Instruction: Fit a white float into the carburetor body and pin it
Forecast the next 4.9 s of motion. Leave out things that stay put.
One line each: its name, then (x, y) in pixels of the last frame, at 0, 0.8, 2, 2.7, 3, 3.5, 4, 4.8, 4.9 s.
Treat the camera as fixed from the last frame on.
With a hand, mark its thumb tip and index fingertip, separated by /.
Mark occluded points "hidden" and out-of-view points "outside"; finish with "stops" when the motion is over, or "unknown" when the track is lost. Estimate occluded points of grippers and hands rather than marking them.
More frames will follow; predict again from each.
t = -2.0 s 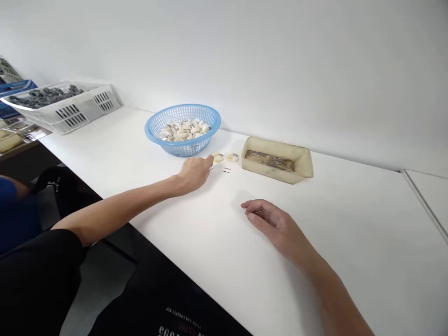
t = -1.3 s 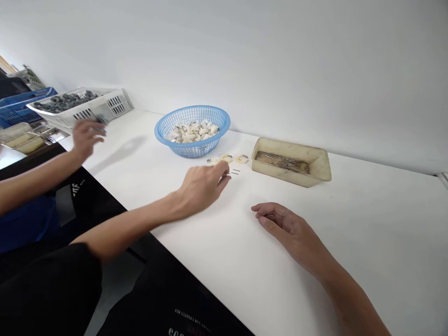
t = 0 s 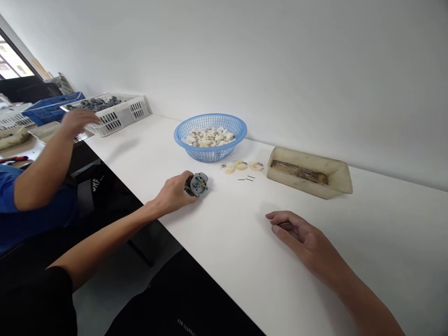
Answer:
gray metal carburetor body: (198, 185) (255, 210) (268, 224) (266, 220) (273, 224) (268, 221) (265, 223) (263, 222) (261, 222)
left hand: (195, 198)/(193, 180) (247, 220)/(241, 199) (262, 249)/(247, 246) (236, 230)/(244, 197) (231, 216)/(235, 183) (270, 254)/(279, 211) (258, 264)/(247, 196) (264, 244)/(266, 202) (264, 244)/(264, 204)
right hand: (273, 224)/(273, 227) (268, 226)/(271, 222) (272, 240)/(286, 208) (259, 234)/(276, 202) (293, 229)/(287, 211) (320, 217)/(299, 221) (315, 214)/(301, 211) stops

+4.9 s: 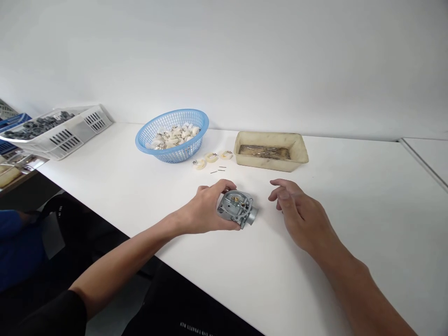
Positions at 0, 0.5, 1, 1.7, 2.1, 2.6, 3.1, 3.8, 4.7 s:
white horseshoe-shaped float: (199, 163) hidden hidden hidden (199, 164) (201, 164) (236, 96) (252, 195) (272, 202)
left hand: (241, 229)/(235, 189) (239, 223)/(240, 196) (216, 176)/(217, 173) (217, 171)/(215, 173) (190, 157)/(195, 157) (198, 165)/(201, 165) (224, 119)/(224, 124) (231, 200)/(227, 211) (205, 192)/(204, 195)
right hand: (279, 187)/(268, 187) (278, 187)/(268, 188) (280, 186)/(269, 197) (280, 186)/(268, 198) (277, 189)/(268, 203) (279, 186)/(270, 206) (283, 187)/(278, 208) (240, 200)/(245, 180) (261, 206)/(263, 188)

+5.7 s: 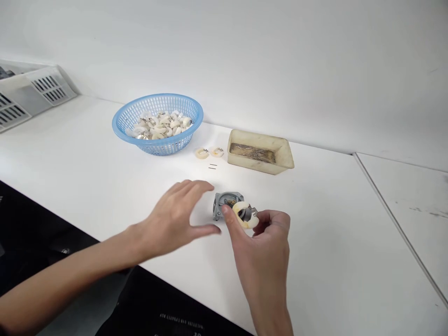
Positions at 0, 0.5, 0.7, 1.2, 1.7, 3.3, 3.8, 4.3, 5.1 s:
gray metal carburetor body: (227, 204) (227, 204) (227, 204) (234, 209) (234, 209) (231, 211) (231, 211) (231, 211) (228, 207)
white horseshoe-shaped float: (245, 215) (233, 215) (230, 203) stops
thin metal pin: hidden (185, 188) (185, 188) (185, 188) (185, 188) (183, 188) (250, 280) (245, 249) (240, 212)
left hand: (216, 225)/(215, 191) (237, 224)/(231, 207) (232, 214)/(232, 190) (235, 219)/(235, 195) (238, 218)/(234, 198) (176, 184)/(181, 191) (228, 267)/(242, 282) (223, 234)/(231, 217) (235, 229)/(238, 184)
right hand: (227, 204)/(255, 223) (231, 219)/(249, 224) (240, 226)/(255, 226) (238, 228)/(253, 218) (242, 224)/(255, 213) (250, 245)/(266, 236) unknown

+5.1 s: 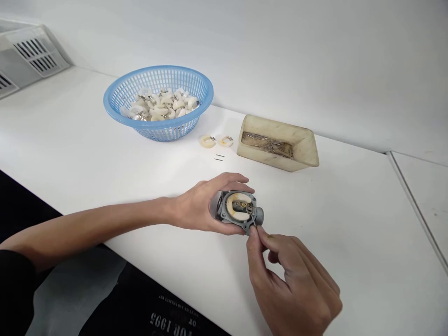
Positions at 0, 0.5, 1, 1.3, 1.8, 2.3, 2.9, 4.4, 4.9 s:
thin metal pin: (253, 221) (255, 220) (254, 219) (252, 213) stops
left hand: (242, 236)/(250, 183) (247, 233)/(249, 192) (248, 232)/(248, 188) (247, 232)/(249, 193) (247, 234)/(252, 196) (245, 236)/(249, 182) (244, 239)/(249, 187) (238, 227)/(256, 198) (239, 227)/(253, 198)
right hand: (258, 230)/(261, 241) (263, 234)/(260, 239) (262, 229)/(259, 241) (256, 221)/(255, 230) (252, 218)/(263, 214) (254, 218)/(255, 208) stops

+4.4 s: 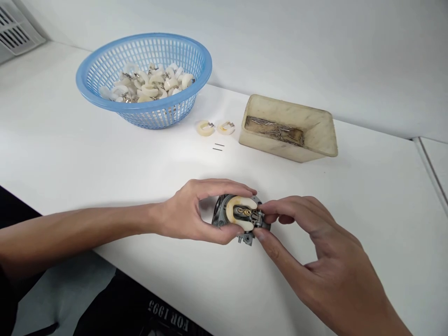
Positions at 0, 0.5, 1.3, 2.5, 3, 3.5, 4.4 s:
left hand: (239, 232)/(262, 198) (240, 232)/(259, 197) (240, 233)/(261, 199) (240, 233)/(255, 196) (240, 231)/(254, 197) (240, 231)/(254, 197) (237, 258)/(257, 190)
right hand: (263, 221)/(260, 212) (261, 222)/(259, 213) (261, 220)/(258, 213) (263, 221)/(260, 210) (262, 221)/(259, 210) (262, 220)/(260, 211) (286, 243)/(288, 218)

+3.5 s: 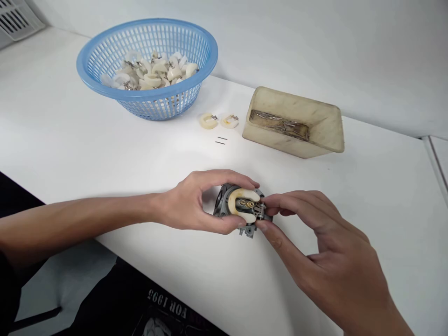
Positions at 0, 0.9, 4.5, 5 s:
left hand: (242, 224)/(258, 190) (239, 249)/(262, 182) (173, 161)/(168, 149) (224, 149)/(217, 129)
right hand: (266, 213)/(263, 204) (289, 236)/(292, 211) unknown

